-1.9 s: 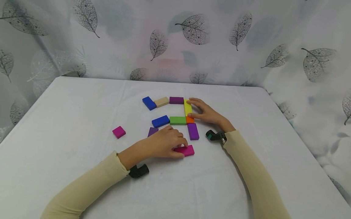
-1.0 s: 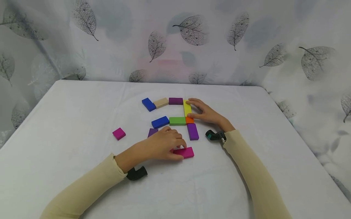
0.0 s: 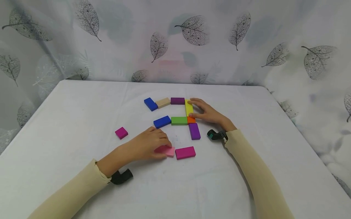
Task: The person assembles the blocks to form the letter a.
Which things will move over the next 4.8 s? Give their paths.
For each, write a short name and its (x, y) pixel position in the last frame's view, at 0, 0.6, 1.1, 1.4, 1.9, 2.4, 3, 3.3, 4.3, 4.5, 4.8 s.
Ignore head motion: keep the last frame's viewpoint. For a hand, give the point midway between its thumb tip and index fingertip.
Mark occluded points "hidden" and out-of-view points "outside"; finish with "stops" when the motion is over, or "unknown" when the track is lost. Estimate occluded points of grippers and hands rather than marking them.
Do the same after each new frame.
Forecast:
small magenta square block: (121, 133) (121, 133) (121, 133) (121, 133) (121, 133) (121, 133) (124, 133) (126, 133) (142, 129) (147, 129) (156, 130)
left hand: (170, 153) (169, 155) (153, 149) (141, 141) (130, 136) (124, 137) (127, 137) (129, 137) (146, 133) (150, 133) (158, 134)

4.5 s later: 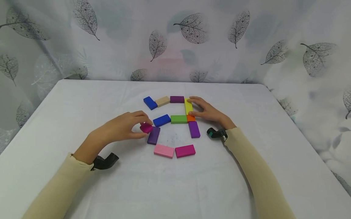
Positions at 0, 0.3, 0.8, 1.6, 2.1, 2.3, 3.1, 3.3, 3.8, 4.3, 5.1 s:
small magenta square block: (146, 128) (155, 129) (165, 131) (181, 136) (187, 137) (189, 137) (193, 140) (194, 140) (197, 142) stops
left hand: (150, 132) (158, 133) (168, 136) (184, 140) (191, 141) (194, 141) (198, 143) (198, 143) (196, 144) (196, 145) (197, 150)

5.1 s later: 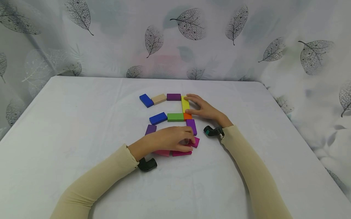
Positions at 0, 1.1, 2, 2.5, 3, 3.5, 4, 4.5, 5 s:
left hand: (194, 148) (187, 139) (175, 121) (168, 113) (161, 108) (155, 105) (150, 102) stops

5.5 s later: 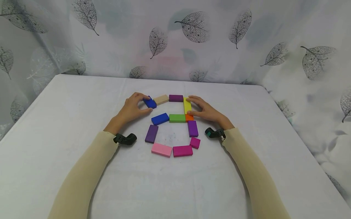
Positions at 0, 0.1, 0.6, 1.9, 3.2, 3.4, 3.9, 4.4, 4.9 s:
blue rectangular block: (150, 102) (150, 102) (151, 102) (162, 103) (181, 109) (183, 110) (190, 117) (196, 125) (200, 132)
left hand: (152, 104) (152, 104) (153, 104) (163, 105) (180, 113) (182, 115) (187, 121) (193, 128) (196, 136)

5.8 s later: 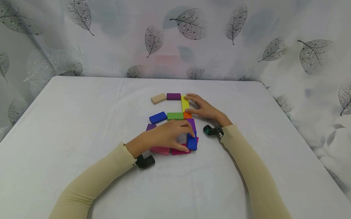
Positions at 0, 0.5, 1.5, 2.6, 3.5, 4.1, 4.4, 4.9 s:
blue rectangular block: (192, 142) (192, 143) (194, 143) (205, 152) stops
left hand: (192, 145) (192, 142) (194, 141) (204, 150) (197, 142) (196, 144) (198, 146) (202, 149)

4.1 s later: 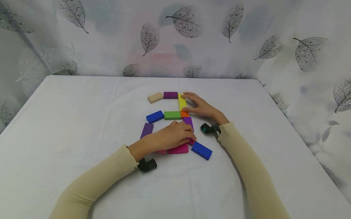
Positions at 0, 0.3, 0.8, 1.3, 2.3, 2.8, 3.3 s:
left hand: (193, 143) (196, 145) (199, 148) (198, 144) (185, 136) (179, 136) unknown

